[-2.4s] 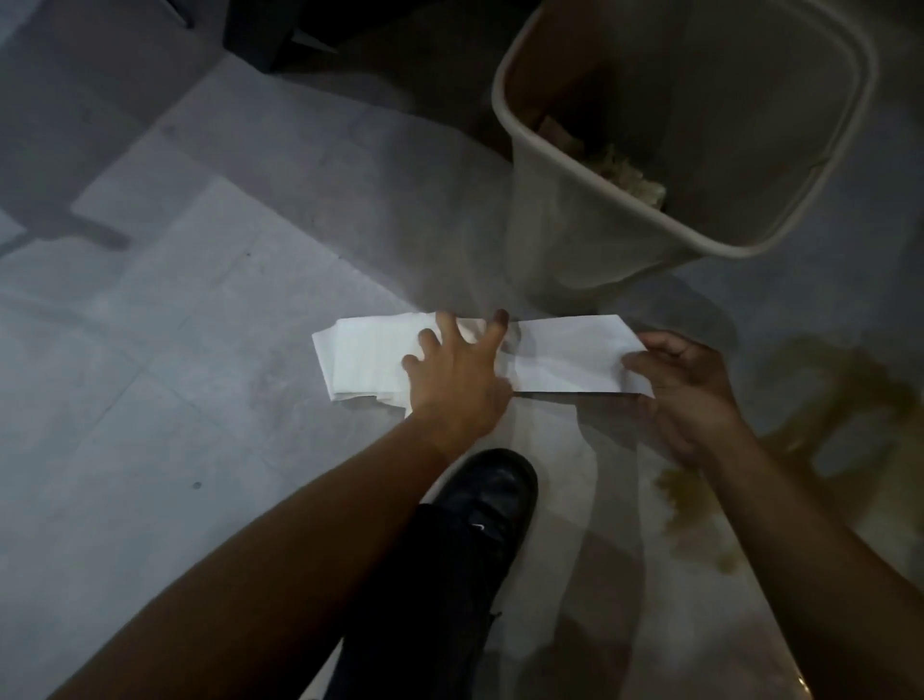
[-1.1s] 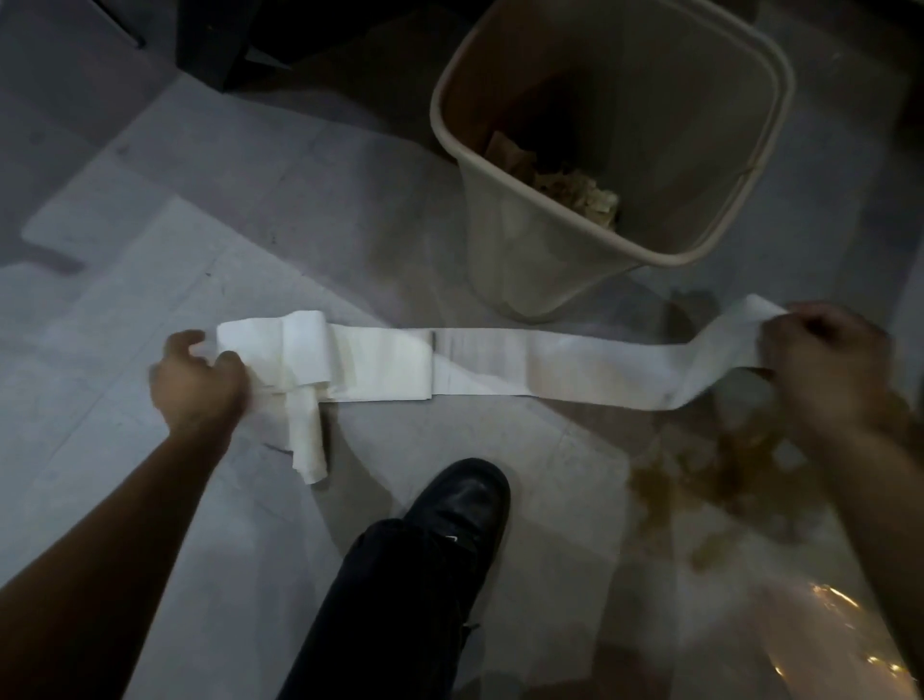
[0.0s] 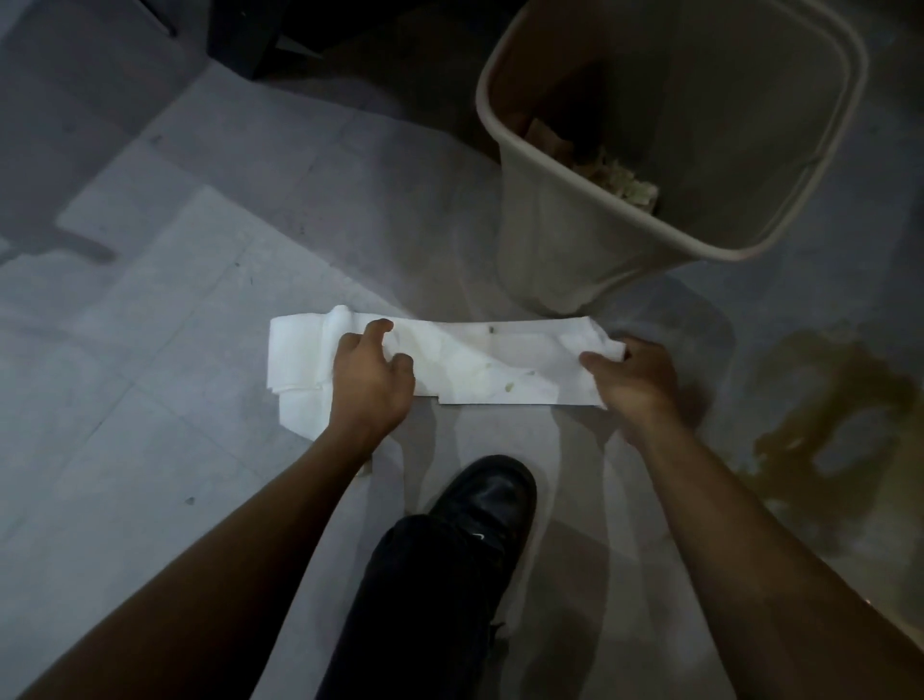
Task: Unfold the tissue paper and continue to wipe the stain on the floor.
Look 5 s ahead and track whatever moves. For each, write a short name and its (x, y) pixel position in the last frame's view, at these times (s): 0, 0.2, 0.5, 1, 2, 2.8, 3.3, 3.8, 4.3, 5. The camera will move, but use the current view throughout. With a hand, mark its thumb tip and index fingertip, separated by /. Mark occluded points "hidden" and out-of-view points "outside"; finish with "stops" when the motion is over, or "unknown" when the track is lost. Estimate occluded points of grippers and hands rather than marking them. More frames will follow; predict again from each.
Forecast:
folded stack of white tissue paper: (390, 361) (392, 362) (392, 361) (394, 364) (416, 357) (336, 359) (336, 353) (357, 360) (316, 355) (287, 360)
left hand: (401, 352)/(385, 323) (442, 355)/(399, 329) (477, 374)/(406, 337) (492, 384)/(511, 354) (435, 334)/(432, 347) (182, 348)/(161, 345) (401, 363)/(351, 337) (350, 340)/(345, 363) (212, 349)/(193, 341) (380, 369)/(370, 372)
right hand: (576, 352)/(595, 358) (595, 356)/(610, 359) (595, 368)/(585, 356) (594, 354)/(579, 343) (649, 348)/(655, 343) (514, 314)/(525, 307) (464, 353)/(559, 331) (522, 363)/(530, 345) (704, 355)/(691, 357) (444, 355)/(514, 319)

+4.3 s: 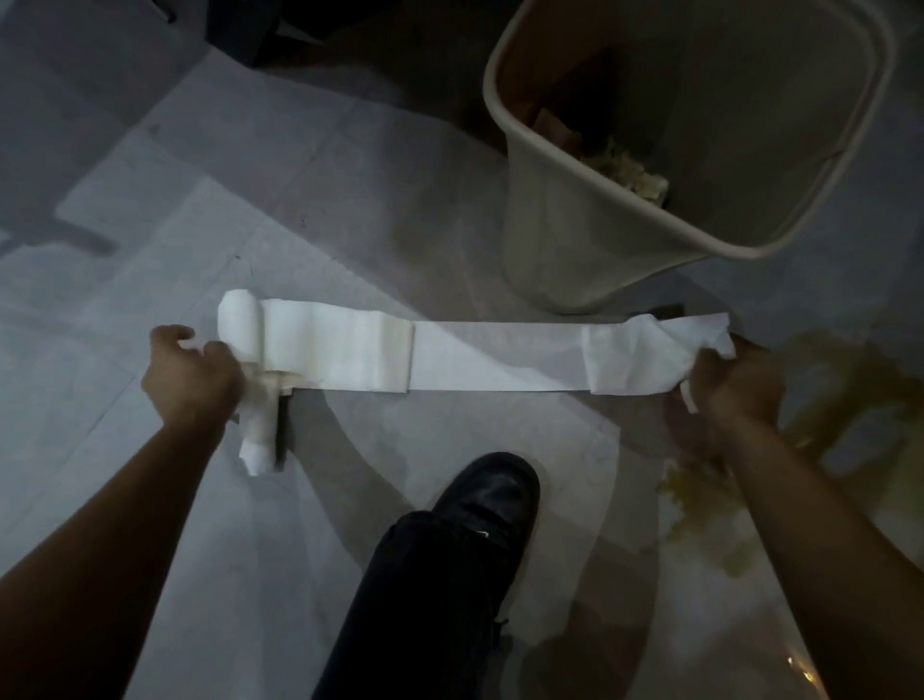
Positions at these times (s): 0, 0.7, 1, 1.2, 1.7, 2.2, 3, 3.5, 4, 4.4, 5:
folded stack of white tissue paper: (318, 351) (286, 356) (277, 359) (295, 349) (339, 350) (328, 349) (423, 367) stops
crumpled piece of tissue paper: hidden hidden hidden (485, 360) (550, 357) (552, 364) (702, 526) (694, 543) (637, 499) (780, 416) (871, 390)
left hand: (212, 344)/(194, 335) (383, 364)/(373, 368) (372, 349)/(370, 369) (322, 339)/(328, 362) (322, 317)/(277, 278) (373, 350)/(341, 311) (694, 527)/(689, 426) (683, 501)/(683, 501) (601, 424)/(623, 419) (649, 440)/(668, 412) (724, 433)/(719, 351)
right hand: (712, 354)/(699, 355) (447, 352)/(518, 315) (432, 360)/(475, 329) (482, 360)/(491, 345) (525, 345)/(531, 336) (561, 352)/(578, 362) (720, 546)/(719, 511) (712, 555)/(722, 539) (622, 539)/(624, 504) (783, 431)/(811, 392) (878, 398)/(856, 380)

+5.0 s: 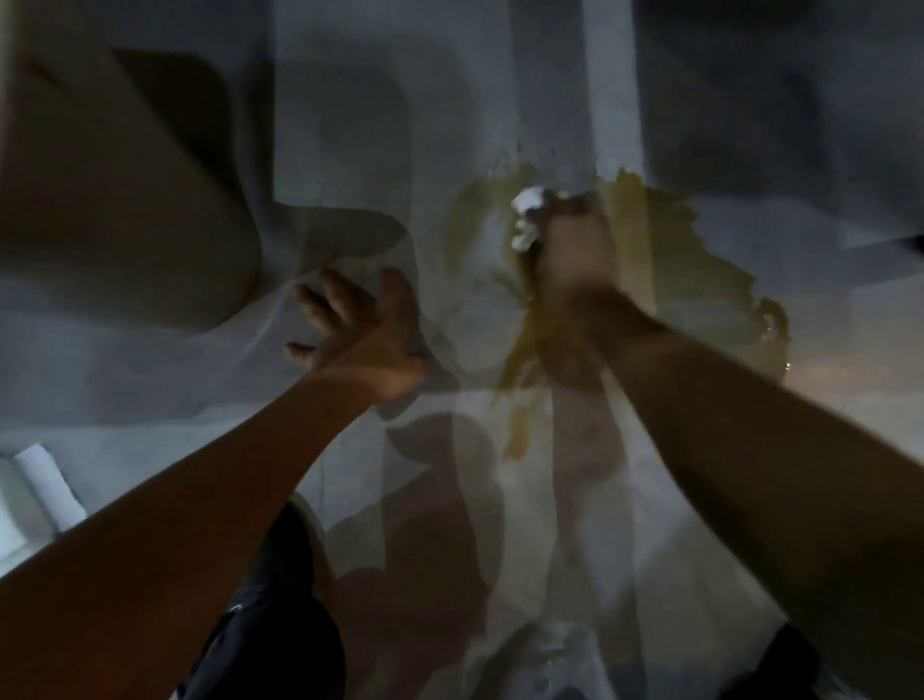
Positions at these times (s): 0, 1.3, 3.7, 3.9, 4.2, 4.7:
crumpled piece of tissue paper: (530, 218) (480, 215) (534, 462) (536, 455) (540, 445) (545, 427)
left hand: (440, 339)/(391, 265) (387, 359)/(384, 269) unknown
right hand: (528, 225)/(524, 212) (494, 224)/(487, 178) (550, 480)/(526, 463) unknown

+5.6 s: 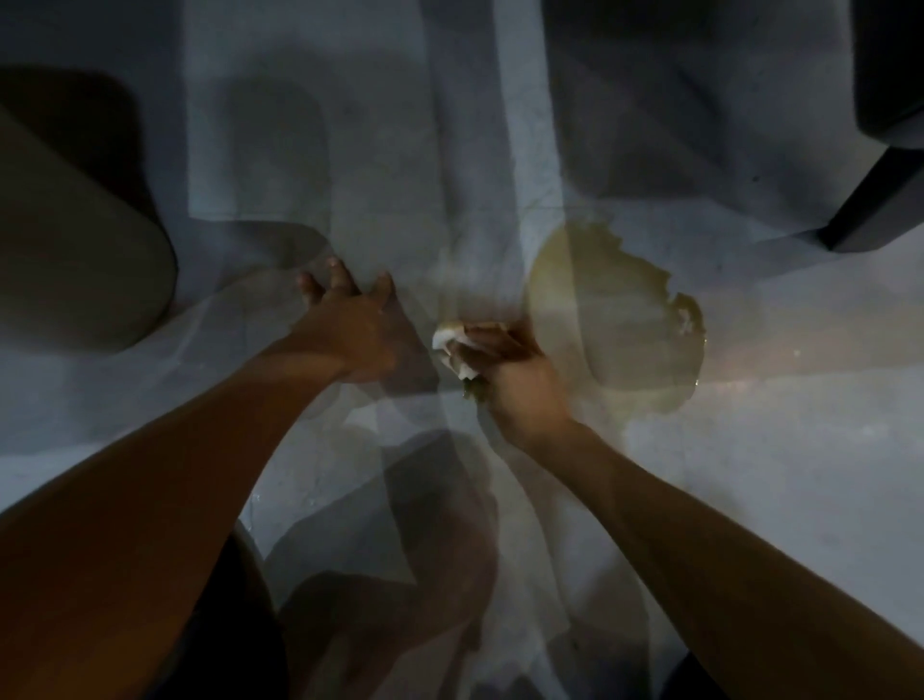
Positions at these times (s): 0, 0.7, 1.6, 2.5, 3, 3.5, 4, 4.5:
crumpled piece of tissue paper: (461, 351) (465, 322) (502, 295) (673, 308) (556, 294) (530, 219) (602, 173) (442, 356)
left hand: (383, 343)/(378, 268) (373, 342)/(382, 272) (383, 349)/(379, 271) (382, 345)/(386, 269) (385, 337)/(382, 269) (389, 338)/(386, 268) (392, 344)/(386, 267) (377, 348)/(360, 249)
right hand: (488, 379)/(460, 352) (471, 369)/(467, 338) (530, 318)/(527, 314) (667, 328)/(668, 313) (557, 307)/(563, 291) (541, 251)/(533, 226) (590, 197)/(570, 184) (465, 364)/(446, 343)

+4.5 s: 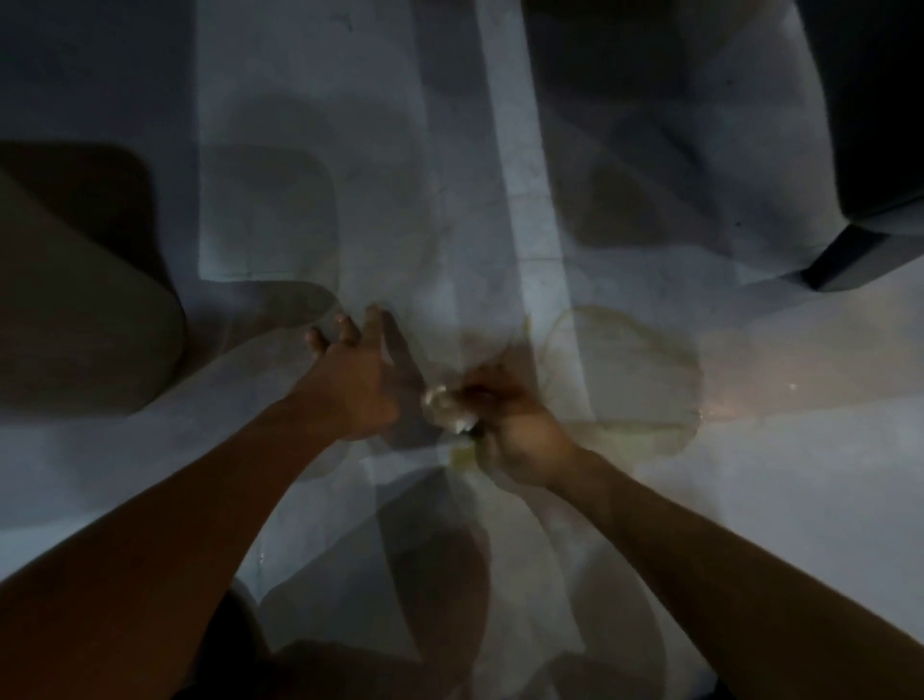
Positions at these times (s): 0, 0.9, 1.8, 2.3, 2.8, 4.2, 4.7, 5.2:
crumpled piece of tissue paper: (450, 408) (668, 392) (578, 394) (686, 338) (668, 368) hidden (573, 279) (478, 340)
left hand: (387, 403)/(367, 306) (378, 399)/(372, 300) (381, 408)/(388, 310) (388, 411)/(399, 314) (392, 413)/(397, 315) (400, 411)/(386, 298) (316, 376)/(293, 291) (338, 377)/(322, 310)
right hand: (474, 417)/(454, 395) (686, 413)/(673, 392) (602, 395)/(622, 383) (688, 360)/(687, 360) (682, 392)/(679, 376) unknown

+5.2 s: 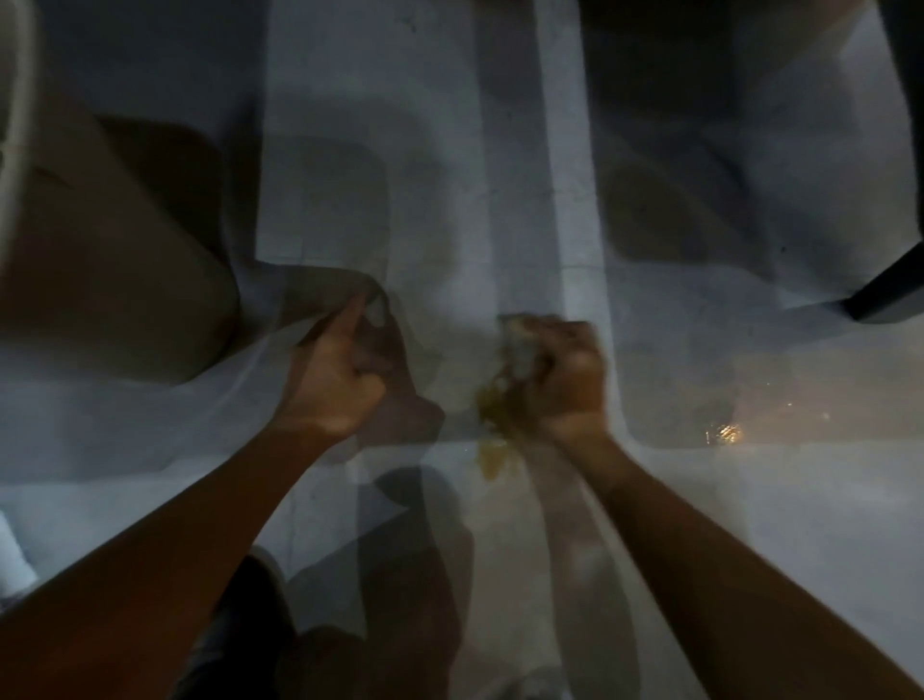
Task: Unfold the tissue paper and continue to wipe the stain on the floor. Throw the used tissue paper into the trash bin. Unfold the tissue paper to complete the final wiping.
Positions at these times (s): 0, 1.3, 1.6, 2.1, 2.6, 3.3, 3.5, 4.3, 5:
folded stack of white tissue paper: (12, 563) (12, 563) (12, 563) (12, 563) (45, 537) (63, 528) (161, 483) (172, 458) (46, 532)
crumpled piece of tissue paper: (520, 341) (294, 449) (362, 458) hidden hidden hidden hidden hidden hidden
left hand: (383, 364)/(372, 299) (203, 520)/(181, 464) (180, 527)/(173, 477) (55, 500)/(44, 459) outside outside outside outside (126, 479)/(27, 438)
right hand: (528, 352)/(515, 333) (313, 470)/(302, 456) (386, 460)/(356, 447) outside (39, 551)/(65, 541) (41, 530)/(53, 526) (170, 457)/(179, 452) (372, 390)/(362, 378) (143, 417)/(153, 422)

